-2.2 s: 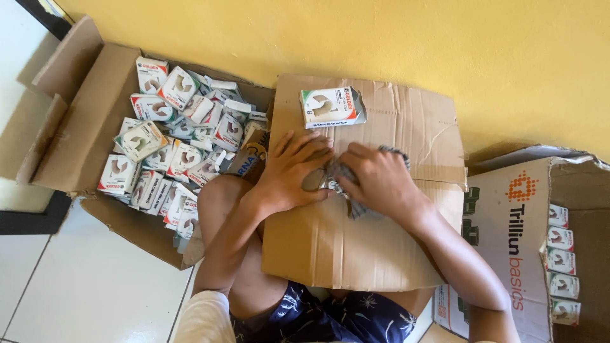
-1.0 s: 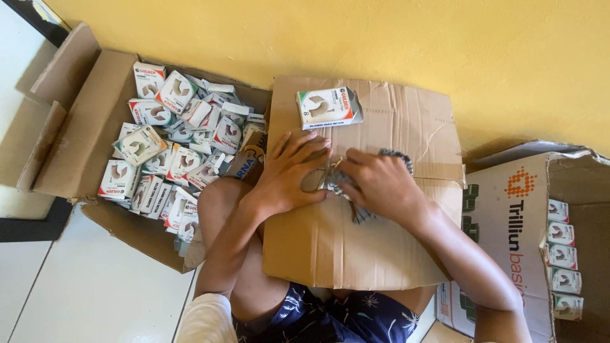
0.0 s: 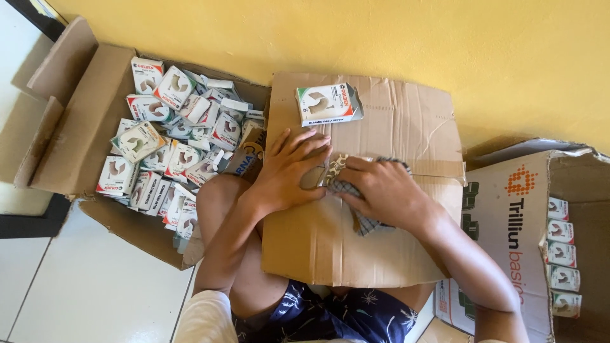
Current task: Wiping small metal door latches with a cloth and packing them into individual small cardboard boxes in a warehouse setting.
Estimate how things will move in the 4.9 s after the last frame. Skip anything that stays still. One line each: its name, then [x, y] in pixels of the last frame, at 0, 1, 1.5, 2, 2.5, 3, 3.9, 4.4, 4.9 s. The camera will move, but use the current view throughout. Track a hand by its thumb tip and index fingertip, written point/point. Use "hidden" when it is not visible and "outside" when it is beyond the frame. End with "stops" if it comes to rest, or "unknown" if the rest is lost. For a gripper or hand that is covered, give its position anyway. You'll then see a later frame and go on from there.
gray checked cloth: [370, 196] [378, 195] [387, 197] [377, 187] [377, 185] [365, 180] [383, 195] [392, 185] [365, 185]
right hand: [343, 194]/[340, 182] [351, 191]/[350, 182] [362, 196]/[360, 187] [351, 183]/[349, 173] [354, 180]/[353, 168] [350, 170]/[351, 160] [361, 191]/[360, 182] [367, 176]/[367, 164] [337, 182]/[340, 173]

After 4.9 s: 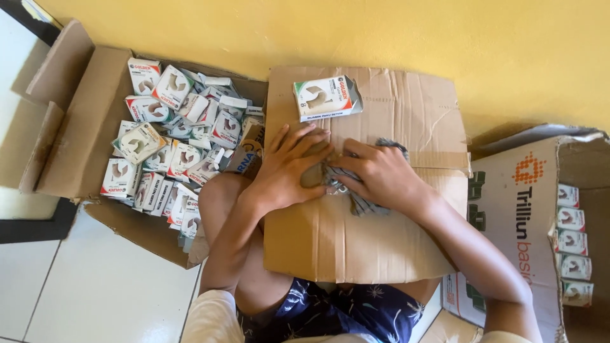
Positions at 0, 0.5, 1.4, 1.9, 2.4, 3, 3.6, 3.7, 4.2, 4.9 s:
gray checked cloth: [366, 180] [361, 180] [368, 188] [364, 168] [377, 165] [392, 172] [375, 175] [380, 166] [382, 174] [393, 177]
clear plastic bag of white clips: [337, 176] [336, 178] [339, 164] [339, 176] [342, 174] [346, 173] stops
right hand: [337, 178]/[340, 169] [334, 175]/[337, 167] [337, 185]/[341, 178] [339, 163]/[340, 151] [347, 159]/[354, 151] [365, 173]/[368, 164] [349, 173]/[351, 161] [354, 160]/[358, 146] [361, 160]/[363, 149] [367, 173]/[366, 160]

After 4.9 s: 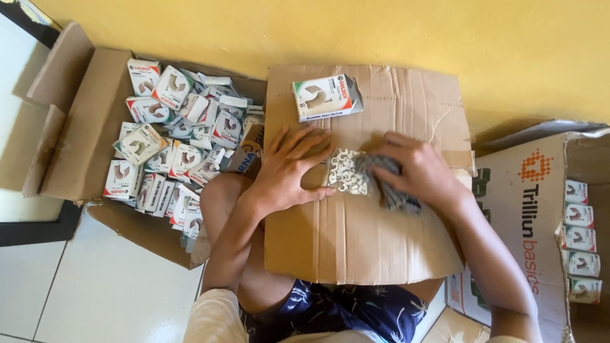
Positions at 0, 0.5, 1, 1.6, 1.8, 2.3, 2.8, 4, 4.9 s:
gray checked cloth: [392, 182] [365, 179] [397, 148] [437, 151] [457, 169] stops
clear plastic bag of white clips: [348, 171] [340, 176] [356, 170] [365, 153] [361, 156] [355, 139] [402, 84] [389, 109] [384, 104]
left hand: [334, 193]/[333, 147] [331, 193]/[332, 149] [339, 185]/[340, 148] [343, 146]/[359, 138] [340, 143]/[359, 137] [349, 112]/[360, 95] [351, 120]/[337, 74] [365, 128]/[352, 81] [362, 132]/[355, 84]
right hand: [368, 173]/[367, 160] [340, 169]/[341, 157] [378, 123]/[387, 105] [400, 109]/[402, 101] [371, 125]/[371, 109] [371, 127]/[362, 110] [421, 84]/[443, 44] [417, 95]/[404, 86] [402, 97]/[402, 78]

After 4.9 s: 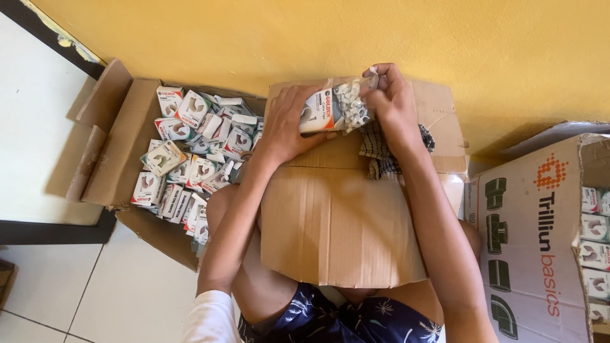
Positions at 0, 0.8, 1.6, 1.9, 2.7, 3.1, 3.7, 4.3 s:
clear plastic bag of white clips: [352, 104] [347, 118] [349, 121] [340, 105] [329, 95] hidden hidden hidden
left hand: [336, 133]/[323, 87] [327, 134]/[320, 89] [324, 138]/[325, 92] [326, 132]/[320, 86] [330, 124]/[311, 79] [330, 127]/[311, 81] [327, 130]/[315, 84] [329, 132]/[317, 85]
right hand: [368, 96]/[366, 79] [345, 109]/[337, 101] [338, 112]/[343, 101] [341, 104]/[353, 82] [344, 96]/[333, 90] [346, 101]/[343, 84] [333, 115]/[333, 99] [336, 111]/[333, 98]

